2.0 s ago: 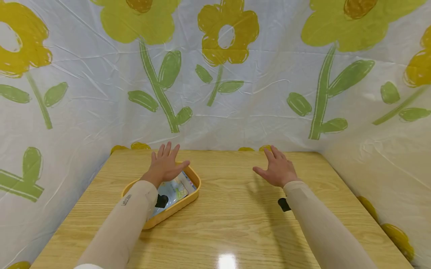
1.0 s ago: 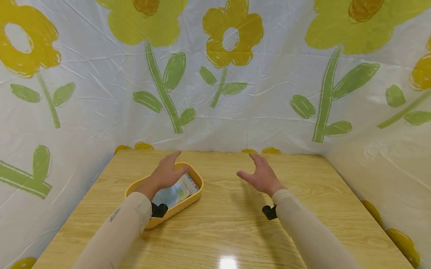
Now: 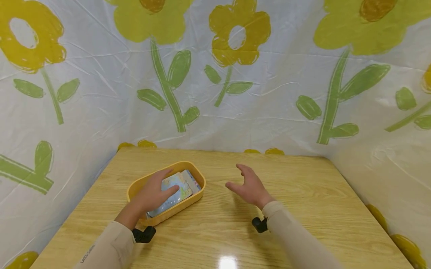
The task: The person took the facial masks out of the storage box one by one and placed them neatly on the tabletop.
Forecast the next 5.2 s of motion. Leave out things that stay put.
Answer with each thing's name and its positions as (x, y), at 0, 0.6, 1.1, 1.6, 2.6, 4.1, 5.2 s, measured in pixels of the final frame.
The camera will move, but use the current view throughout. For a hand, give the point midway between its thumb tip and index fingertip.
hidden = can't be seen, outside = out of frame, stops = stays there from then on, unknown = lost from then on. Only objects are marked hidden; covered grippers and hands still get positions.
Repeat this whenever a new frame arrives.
left hand: (182, 178) (169, 183) (153, 187) (147, 192) (145, 200) stops

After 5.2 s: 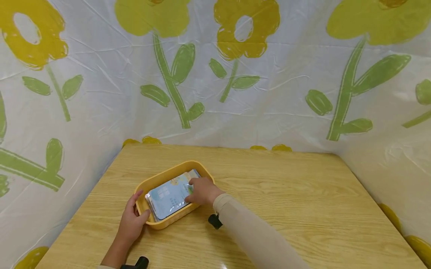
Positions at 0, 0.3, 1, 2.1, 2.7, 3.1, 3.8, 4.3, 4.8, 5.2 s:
light blue facial mask packet: (172, 195) (171, 195) (170, 196) (166, 198) (165, 198) (164, 197) (163, 196) (163, 196) (163, 195) (172, 186)
right hand: (194, 192) (194, 194) (193, 194) (191, 193) (188, 192) (185, 189) (178, 192) (175, 196) (178, 192) (188, 183)

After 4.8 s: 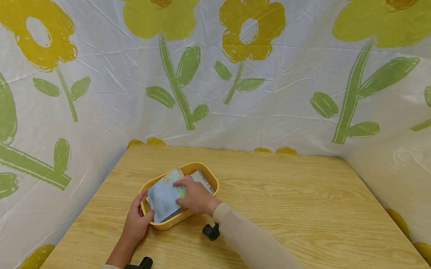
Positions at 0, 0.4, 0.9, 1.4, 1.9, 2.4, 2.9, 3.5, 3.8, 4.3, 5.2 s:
light blue facial mask packet: (168, 195) (176, 187) (194, 173) (215, 160) (229, 160) (236, 161) (236, 163) (235, 160) stops
right hand: (182, 192) (192, 183) (211, 172) (232, 162) (247, 159) (255, 160) (254, 164) (255, 164) (256, 164) (257, 163) (265, 163)

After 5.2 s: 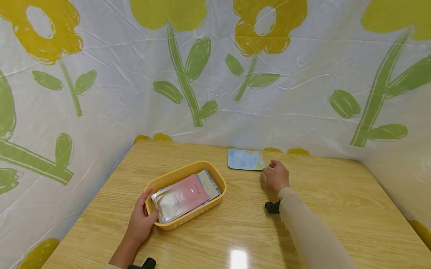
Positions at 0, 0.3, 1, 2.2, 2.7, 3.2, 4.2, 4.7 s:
right hand: (275, 164) (267, 161) (225, 168) (206, 189) (206, 191) (205, 191) (201, 189) (195, 195)

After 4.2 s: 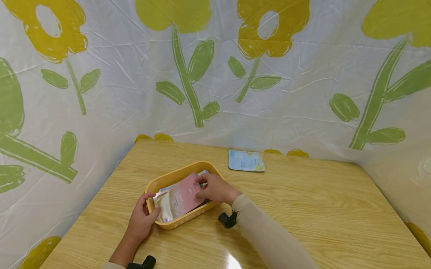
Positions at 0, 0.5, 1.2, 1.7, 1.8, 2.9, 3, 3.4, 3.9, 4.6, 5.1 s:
pink and silver facial mask packet: (181, 197) (178, 198) (181, 190) (189, 180) (192, 177) (245, 159) (250, 159) (261, 161) (275, 160) (286, 160) (290, 164)
right hand: (202, 189) (196, 195) (202, 187) (211, 179) (215, 176) (269, 163) (274, 163) (285, 165) (299, 164) (311, 163) (315, 165)

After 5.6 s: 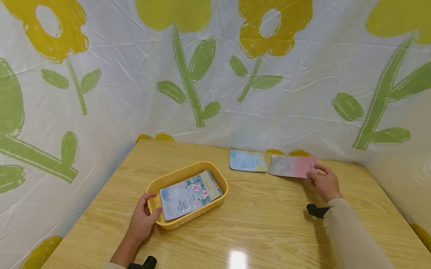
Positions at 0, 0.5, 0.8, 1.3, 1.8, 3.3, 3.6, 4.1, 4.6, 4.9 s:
pink and silver facial mask packet: (293, 167) (291, 164) (290, 163) (289, 161) (287, 161) (280, 162) stops
right hand: (317, 168) (317, 168) (316, 167) (316, 166) (313, 165) (295, 157) (277, 157) (244, 169) (217, 181) (206, 186)

